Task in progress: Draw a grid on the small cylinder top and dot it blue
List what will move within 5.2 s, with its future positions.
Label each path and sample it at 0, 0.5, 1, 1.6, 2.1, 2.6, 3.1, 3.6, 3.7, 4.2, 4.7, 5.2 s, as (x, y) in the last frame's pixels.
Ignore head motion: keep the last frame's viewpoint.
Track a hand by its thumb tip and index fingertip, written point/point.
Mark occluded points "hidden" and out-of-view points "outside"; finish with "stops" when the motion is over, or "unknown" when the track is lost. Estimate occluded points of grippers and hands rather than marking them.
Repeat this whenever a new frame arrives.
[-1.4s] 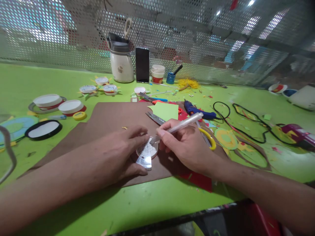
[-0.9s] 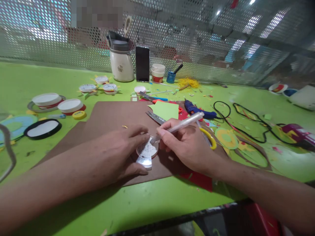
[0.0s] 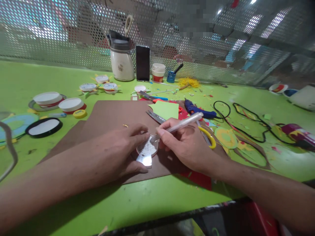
white pen: (178, 126) (179, 126) (179, 125) (179, 126) (178, 128) (178, 129) (180, 130) (181, 131) (181, 130) (185, 128) (180, 129) (179, 128)
right hand: (156, 131)/(161, 140) (156, 131)/(161, 141) (155, 131)/(160, 141) (155, 131)/(162, 142) (156, 133)/(160, 143) (155, 135)/(161, 146) (155, 138)/(160, 149) (155, 139)/(162, 150) (156, 140)/(163, 149) (160, 132)/(166, 145) (155, 132)/(155, 136) (154, 132)/(156, 137)

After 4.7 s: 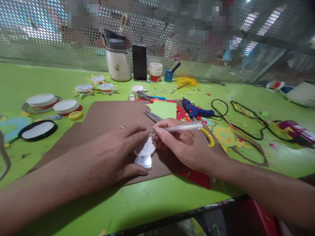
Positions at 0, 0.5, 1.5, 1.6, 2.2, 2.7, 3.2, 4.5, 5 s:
white pen: (177, 128) (177, 128) (177, 126) (178, 127) (178, 127) (177, 127) (177, 128) (185, 124) (179, 128)
clear plastic protractor: (144, 154) (144, 154) (145, 155) (145, 154) (145, 154) (146, 154) (146, 155) (145, 155) (112, 134)
left hand: (145, 164)/(154, 138) (145, 163)/(152, 142) (146, 164)/(150, 146) unknown
right hand: (152, 133)/(152, 137) (151, 133)/(153, 138) (156, 132)/(159, 143) (155, 132)/(159, 143) (155, 132)/(159, 143) (155, 133)/(159, 143) (154, 135)/(159, 144) (158, 131)/(164, 144) (162, 123)/(155, 122)

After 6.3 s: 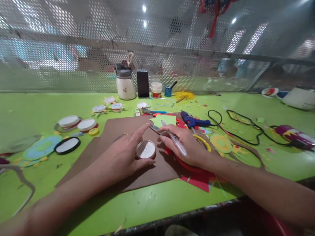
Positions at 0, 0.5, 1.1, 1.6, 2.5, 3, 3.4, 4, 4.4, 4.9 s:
white pen: (174, 138) (174, 138) (179, 131) (180, 131) (189, 126) (189, 126) (187, 125) (188, 126) (186, 127) (188, 123)
left hand: (151, 158)/(149, 124) (154, 162)/(145, 120) (151, 164)/(149, 126) (139, 150)/(146, 122) (125, 127)/(128, 127) (127, 128)/(130, 120) (130, 129)/(134, 122) (144, 159)/(152, 132) (148, 164)/(153, 132) (152, 162)/(151, 129)
right hand: (161, 138)/(158, 134) (161, 140)/(156, 133) (167, 130)/(163, 125) (167, 129)/(164, 125) (171, 123)/(166, 124) (172, 124)/(166, 121) (172, 124)/(167, 121) (173, 122)/(167, 117) (171, 125)/(166, 120) (171, 122)/(165, 121)

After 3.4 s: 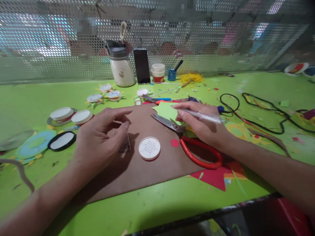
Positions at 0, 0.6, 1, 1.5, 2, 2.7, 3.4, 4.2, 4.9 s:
white pen: (198, 115) (199, 115) (196, 116) (200, 112) (178, 111) (171, 111) stops
left hand: (128, 122)/(132, 113) (147, 155)/(155, 124) (152, 159)/(156, 123) (157, 158)/(153, 121) (155, 157)/(151, 121) (150, 157)/(153, 124) (154, 157)/(154, 121) (155, 158)/(154, 121) (155, 160)/(155, 122)
right hand: (178, 113)/(172, 110) (180, 111)/(172, 105) (178, 115)/(171, 109) (177, 111)/(170, 110) (187, 110)/(175, 97) (180, 105)/(184, 115) (180, 109)/(179, 115) (178, 112)/(177, 118) (178, 113)/(176, 119)

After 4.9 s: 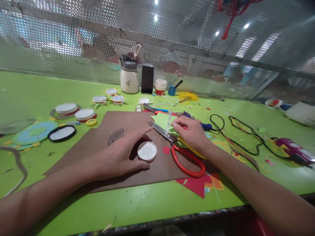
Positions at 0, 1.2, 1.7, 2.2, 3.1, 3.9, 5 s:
small white-topped cylinder: (147, 151) (147, 155) hidden hidden (151, 164) (152, 162) (152, 161)
blue paint jar: (172, 90) (172, 90) hidden hidden (140, 123) stops
black marker with blue tip: (178, 84) (178, 84) (178, 84) (171, 89) (144, 108) (181, 120) (173, 145)
left hand: (147, 164)/(152, 130) (145, 169)/(150, 157) unknown
right hand: (174, 124)/(171, 129) (177, 87)/(180, 86) unknown

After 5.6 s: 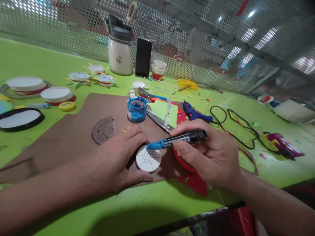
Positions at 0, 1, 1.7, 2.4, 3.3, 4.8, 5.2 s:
black marker with blue tip: (176, 140) (180, 137) (181, 135) (189, 129) (189, 132) (192, 133) (191, 133)
left hand: (155, 173)/(149, 153) (152, 172)/(149, 153) (152, 171)/(149, 151) (148, 170)/(148, 145) (147, 167)/(147, 150) (149, 167)/(152, 144) (148, 166)/(150, 147)
right hand: (169, 147)/(172, 140) (171, 143)/(176, 140) (176, 137)/(179, 134) (187, 124)/(189, 127) (187, 127)/(190, 130) (190, 127)/(189, 132) (186, 129)/(187, 130)

